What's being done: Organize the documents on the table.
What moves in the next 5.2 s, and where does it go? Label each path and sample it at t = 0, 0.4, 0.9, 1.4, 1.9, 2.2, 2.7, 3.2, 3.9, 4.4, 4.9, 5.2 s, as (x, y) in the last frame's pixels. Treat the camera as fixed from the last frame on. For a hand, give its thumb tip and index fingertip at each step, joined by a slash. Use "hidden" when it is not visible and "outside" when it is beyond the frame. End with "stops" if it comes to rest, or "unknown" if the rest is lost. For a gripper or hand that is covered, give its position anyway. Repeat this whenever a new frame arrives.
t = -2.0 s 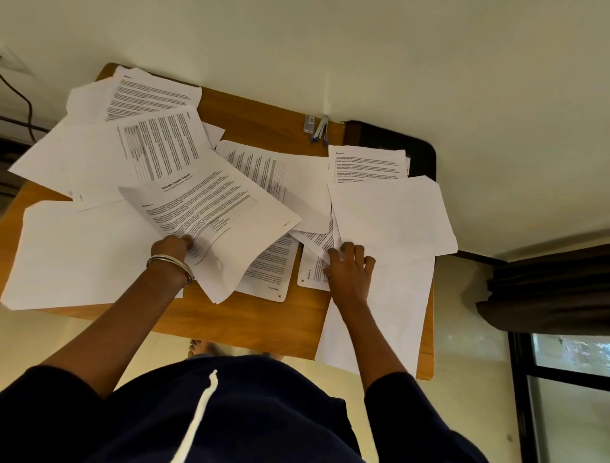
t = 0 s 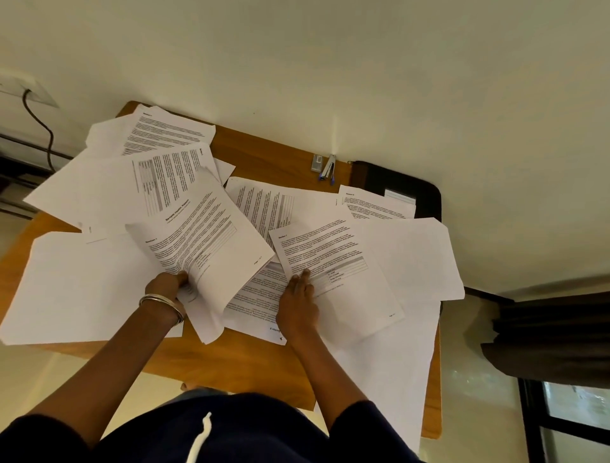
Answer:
stack of printed report pages with title: hidden hidden hidden (273, 274) (267, 275) (272, 275) (259, 272) (245, 268) (257, 264) (266, 265) (274, 272) (291, 276)
printed sheet with text and table: hidden (332, 282) (350, 242) (344, 217) stops
printed sheet with blank back: (391, 368) (391, 368) (391, 368) (379, 373) (373, 366) (419, 420) (358, 339) (364, 331) (393, 315) (400, 304) (357, 282) (357, 282)
printed sheet with clipped corners: (410, 260) (410, 260) (410, 260) (410, 260) (410, 260) (410, 260) (410, 260) (410, 260) (410, 260) (410, 260) (417, 251) (453, 244)

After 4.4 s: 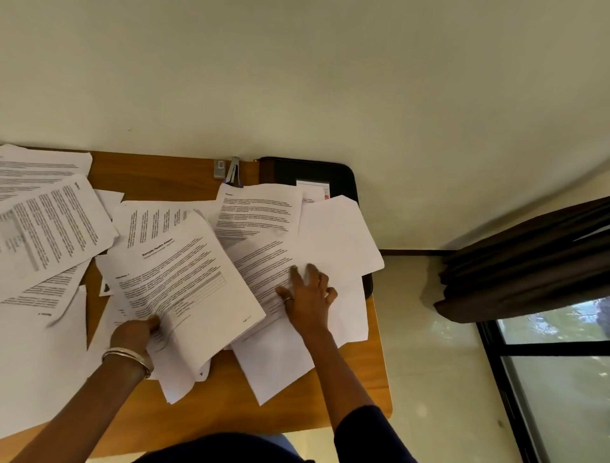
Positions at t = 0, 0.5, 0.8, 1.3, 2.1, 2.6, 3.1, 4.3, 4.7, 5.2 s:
stack of printed report pages with title: (183, 294) (193, 299) (209, 300) (192, 323) (188, 323) (183, 318) (192, 324) (182, 314) (182, 316) (182, 321)
printed sheet with blank back: (272, 320) (227, 348) stops
printed sheet with clipped corners: (335, 239) (328, 241) (341, 232) (274, 296) (253, 288) (226, 311) (200, 326) (180, 315) (180, 317) (180, 322)
left hand: (154, 314)/(154, 323) (165, 314)/(158, 311) (173, 310)/(161, 291) (181, 298)/(194, 284) (171, 315)/(177, 301) (176, 303)/(163, 291) (167, 294)/(166, 290) (146, 269)/(149, 269) (149, 271)/(151, 273) (151, 276)/(154, 274)
right hand: (281, 288)/(292, 272) (372, 252)/(378, 255) (396, 207)/(399, 209) (195, 285)/(199, 262) (246, 304)/(248, 276) (199, 330)/(207, 303) (210, 314)/(209, 300) (252, 226)/(262, 216) (246, 228)/(258, 214) (250, 236)/(255, 226)

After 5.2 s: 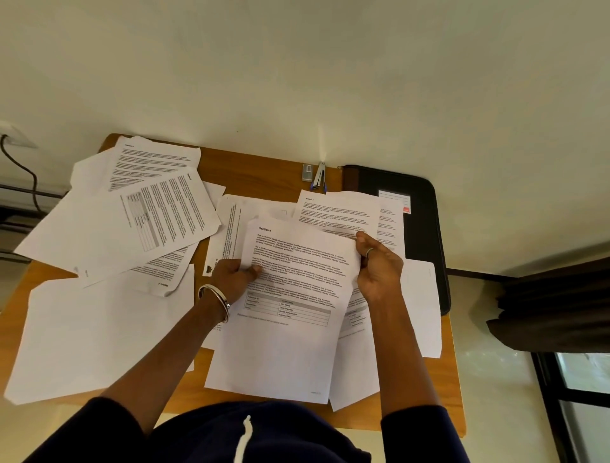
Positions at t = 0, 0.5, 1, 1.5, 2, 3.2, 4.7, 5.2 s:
stack of printed report pages with title: (284, 309) (285, 310) (280, 307) (270, 312) (274, 313) (279, 307) (302, 297) (331, 239)
left hand: (259, 264)/(259, 263) (259, 265)/(259, 262) (263, 265)/(260, 261) (278, 263)/(272, 250) (280, 268)/(274, 254) (272, 263)/(268, 257) (272, 271)/(268, 262) (282, 244)/(251, 213)
right hand: (352, 240)/(358, 231) (352, 250)/(360, 245) (358, 235)/(373, 233) (308, 228)/(306, 228) (312, 229)/(309, 221) (360, 216)/(375, 215) (354, 272)/(342, 269) (354, 259)/(369, 244)

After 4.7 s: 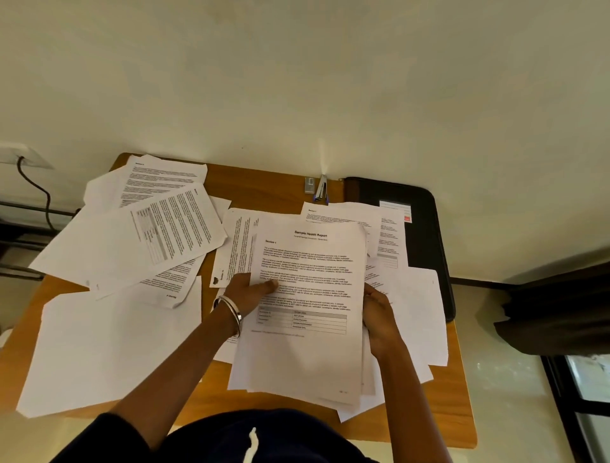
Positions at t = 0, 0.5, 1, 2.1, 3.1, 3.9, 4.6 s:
stack of printed report pages with title: (307, 305) (334, 247) (351, 222) (347, 269) (359, 268) (404, 231) (377, 229)
printed sheet with punched corner: hidden (265, 330) (261, 332) (259, 325) (247, 301) (287, 302) (305, 361)
left hand: (277, 280)/(274, 271) (287, 253)/(257, 224) (254, 322)/(230, 302) (263, 343)/(223, 328) (269, 155)/(272, 151) (275, 239)/(283, 234) (228, 297)/(224, 283)
right hand: (357, 279)/(346, 276) (357, 266)/(371, 252) (371, 266)/(377, 260) (356, 304)/(364, 292) (365, 298)/(371, 289) (401, 271)/(409, 266) (377, 271)/(387, 261)

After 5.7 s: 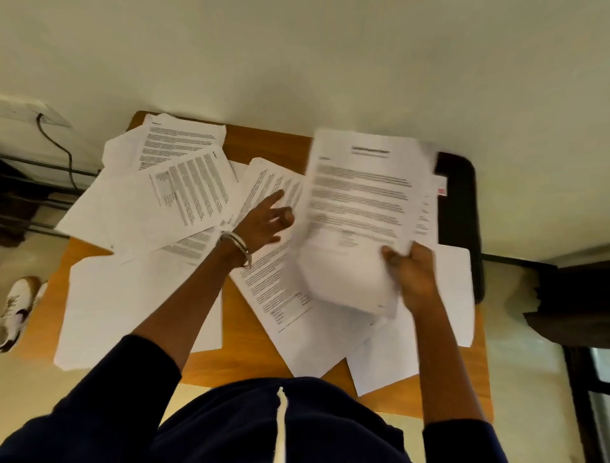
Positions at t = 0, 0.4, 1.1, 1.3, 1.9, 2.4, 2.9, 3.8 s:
stack of printed report pages with title: (357, 220) (310, 272) (332, 265) (334, 265) (285, 256) (287, 254) (295, 262) (269, 230)
printed sheet with text and table: (453, 303) (453, 303) (452, 278) (523, 245) (383, 246) (422, 238) (400, 261) (400, 266)
printed sheet with paragraphs: (427, 215) (427, 215) (427, 215) (445, 210) (463, 208) stops
left hand: (291, 215)/(286, 199) (292, 260)/(282, 243) (311, 263)/(302, 248) (312, 263)/(303, 248) (275, 254)/(250, 236) (273, 254)/(247, 234) (276, 263)/(263, 245) (256, 241)/(230, 235)
right hand: (382, 249)/(387, 231) (394, 259)/(409, 252) (488, 263)/(494, 266) (559, 198)/(556, 195) (368, 314)/(372, 293) (446, 288)/(446, 287) (417, 306)/(430, 312) (423, 277)/(463, 262)

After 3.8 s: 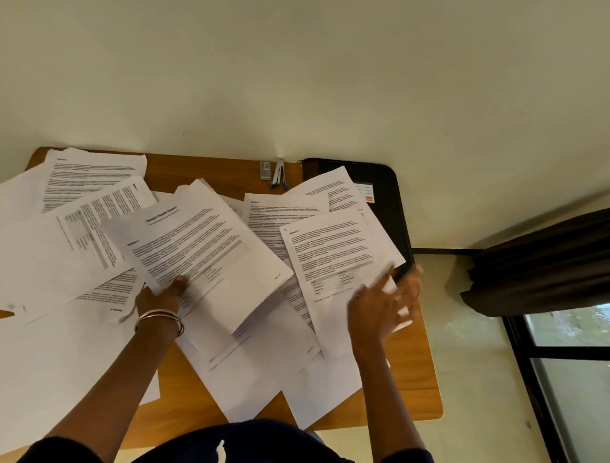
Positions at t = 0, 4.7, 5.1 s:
stack of printed report pages with title: (202, 260) hidden (190, 272)
printed sheet with blank back: (322, 377) (284, 319) (278, 314)
right hand: (361, 284)/(394, 264) (279, 280)/(272, 245) (278, 273)/(275, 256)

